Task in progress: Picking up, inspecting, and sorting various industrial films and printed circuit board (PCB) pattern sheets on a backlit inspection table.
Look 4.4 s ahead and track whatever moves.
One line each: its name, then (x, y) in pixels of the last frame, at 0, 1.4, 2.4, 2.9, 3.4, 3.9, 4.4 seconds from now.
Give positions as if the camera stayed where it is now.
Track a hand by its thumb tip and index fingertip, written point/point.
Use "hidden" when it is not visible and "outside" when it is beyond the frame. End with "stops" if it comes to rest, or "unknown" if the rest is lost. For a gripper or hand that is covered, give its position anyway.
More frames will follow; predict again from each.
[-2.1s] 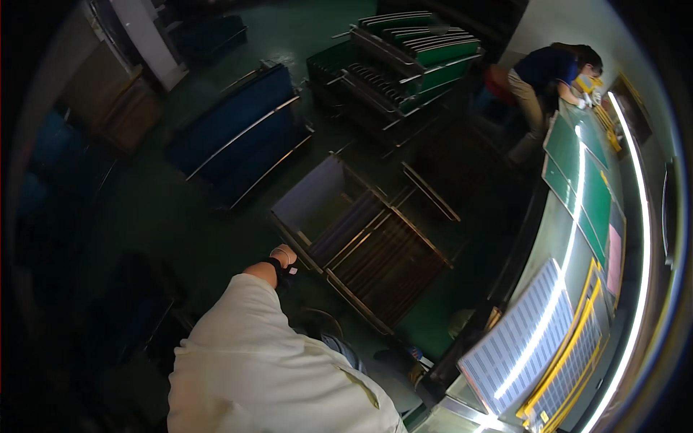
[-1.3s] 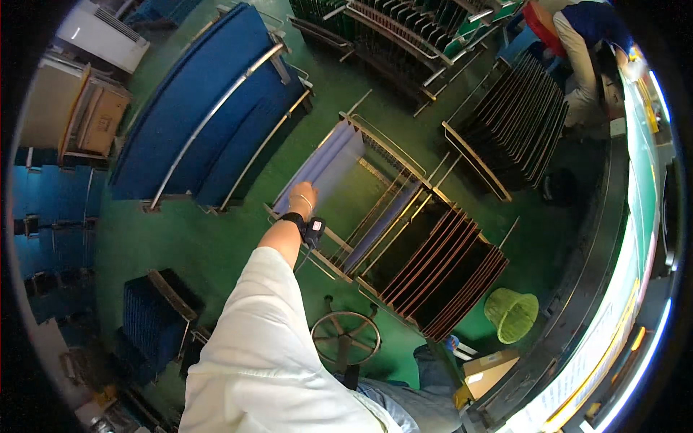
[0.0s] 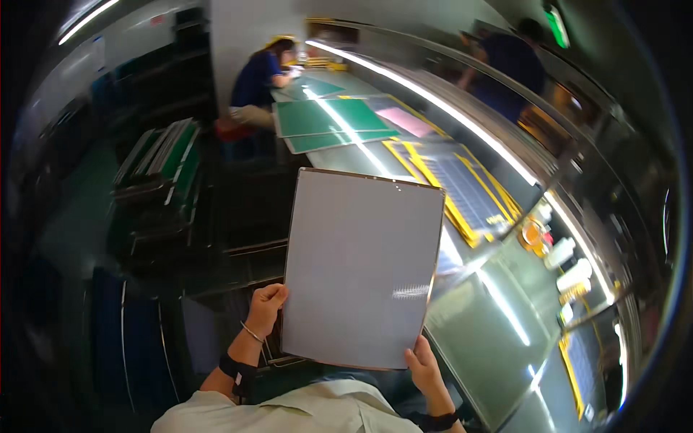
pale lavender copper-edged board: (363, 268) (476, 351) stops
pale lavender copper-edged board: hidden (403, 233) (395, 242) (396, 243) (392, 246) (399, 250) (398, 243)
clear film with fine dotted pattern: hidden (396, 233) (394, 247) (395, 249) (396, 244) (480, 221) (446, 365)
left hand: (289, 289)/(295, 296) (374, 275)/(370, 286) (363, 289)/(374, 316) (358, 288)/(376, 318) (360, 261)/(367, 268) (365, 255)/(364, 260) (377, 312)/(372, 333)
right hand: (408, 350)/(411, 332) (465, 424)/(454, 421) (380, 319)/(386, 301) (380, 316)/(385, 303) (412, 281)/(410, 283) (546, 267)/(545, 265) (506, 423)/(505, 422)

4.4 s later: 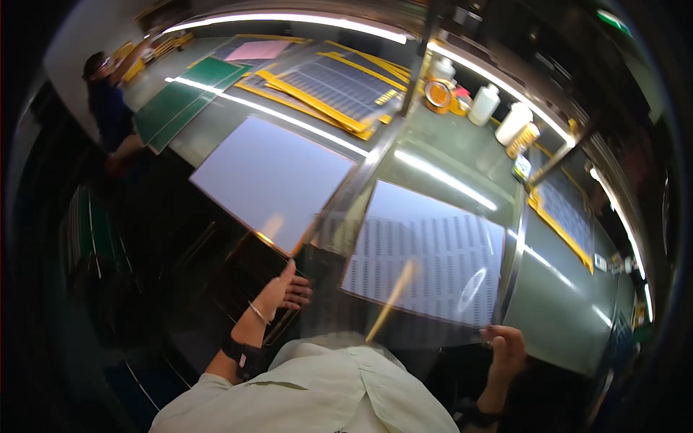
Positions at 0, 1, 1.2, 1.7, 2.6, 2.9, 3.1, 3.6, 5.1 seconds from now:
clear film with fine dotted pattern: (406, 276) (437, 258) (438, 257) (423, 259) stops
left hand: (292, 265)/(305, 284) (382, 195)/(384, 196) (379, 195)/(381, 195) (372, 193)/(364, 176) (374, 191)/(371, 180) (374, 193)/(372, 181) (376, 195)/(373, 184) (375, 199)/(375, 182) (340, 271)/(343, 278)

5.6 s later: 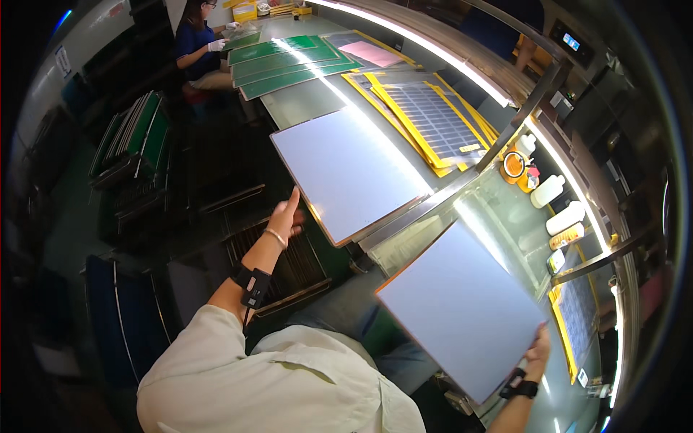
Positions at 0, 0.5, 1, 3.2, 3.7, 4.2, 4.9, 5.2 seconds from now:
pale lavender copper-edged board: (349, 173) (338, 178) (384, 135) (193, 281) (196, 275) (217, 284) hidden hidden
clear film with bold black bar pattern: hidden hidden hidden hidden hidden (335, 190) (432, 317) (435, 314)
left hand: (297, 191)/(300, 204) (306, 200)/(305, 199) (314, 191)/(323, 189) (206, 313)/(203, 311) (208, 307)/(206, 304) (205, 282)/(191, 286) (375, 288)/(379, 282) (359, 287)/(369, 270)
right hand: (544, 321)/(538, 315) (524, 326)/(522, 324) (441, 229)/(441, 212) unknown

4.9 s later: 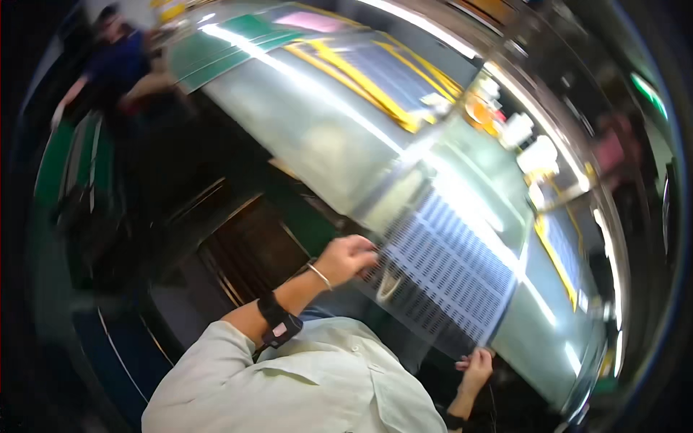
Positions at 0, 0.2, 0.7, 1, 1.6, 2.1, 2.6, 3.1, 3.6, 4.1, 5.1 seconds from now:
pale lavender copper-edged board: (455, 260) (455, 260) (455, 260) (455, 260) (455, 260) (455, 260) (455, 260) (455, 260) (455, 260) (455, 260) (436, 266)
clear film with bold black bar pattern: (439, 276) (440, 273) (464, 272) (480, 259) (470, 263) (468, 256) (466, 256) (451, 253) (450, 251) (443, 254) (434, 266)
left hand: (379, 262)/(380, 255) (361, 265)/(365, 244) (374, 256)/(376, 244) (397, 263)/(400, 248) (386, 269)/(390, 254) (393, 268)/(402, 251) (391, 269)/(394, 251) (362, 247)/(371, 227) (398, 231)/(409, 206) (431, 194)/(429, 171) (350, 243)/(342, 235)
right hand: (485, 355)/(486, 350) (454, 363)/(459, 357) (491, 355)/(489, 356) (504, 335)/(504, 339) (496, 337)/(498, 341) (499, 340)/(501, 344) (500, 338)/(502, 342) (503, 279)/(512, 264) (505, 265)/(513, 250) (504, 267)/(515, 252) (470, 343)/(466, 327)

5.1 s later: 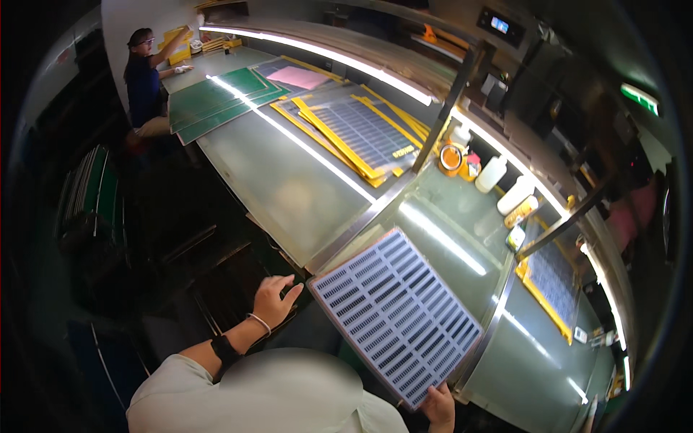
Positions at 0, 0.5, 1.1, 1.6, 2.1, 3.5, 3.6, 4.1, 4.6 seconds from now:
pale lavender copper-edged board: (397, 314) (549, 139) hidden hidden hidden hidden hidden hidden hidden
clear film with bold black bar pattern: (397, 314) (554, 145) hidden hidden hidden hidden hidden hidden hidden
left hand: (305, 290)/(301, 283) (340, 227)/(345, 208) (314, 249)/(310, 227) (308, 239)/(310, 218) (311, 236)/(311, 223) (343, 266)/(334, 286) (339, 265)/(333, 285) (341, 293)/(342, 313) (325, 274)/(324, 293)
right hand: (433, 389)/(432, 374) (567, 295)/(569, 277) (420, 35)/(416, 30) (395, 375)/(396, 362) (358, 426)/(360, 424) outside outside outside outside

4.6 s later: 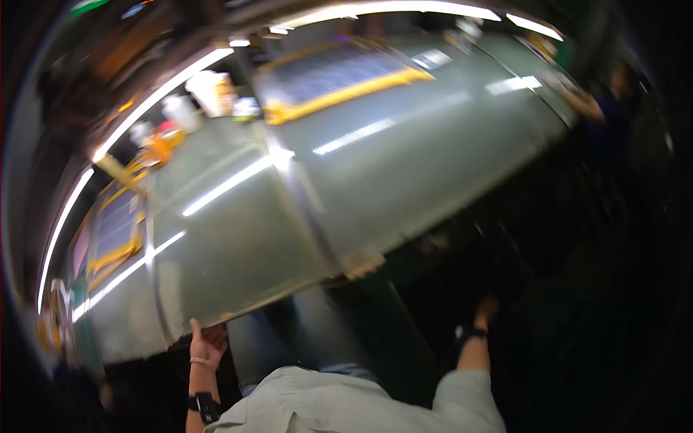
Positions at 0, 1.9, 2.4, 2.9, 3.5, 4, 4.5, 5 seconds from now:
blue coated board: hidden (304, 210) (243, 247) (244, 246) (257, 246) (261, 244) stops
left hand: (191, 319)/(213, 326) (190, 335)/(223, 328) (206, 329)/(223, 325) (219, 318)/(223, 312) (221, 322)/(231, 321) (231, 327)/(244, 330) (255, 352)/(268, 358) (259, 330)/(259, 328)
right hand: (487, 300)/(489, 296) (335, 284)/(332, 274) (303, 316)/(296, 317) (398, 304)/(393, 298) (474, 175)/(463, 175) (484, 117)/(471, 120) (424, 187)/(423, 187) (428, 190)/(427, 188)

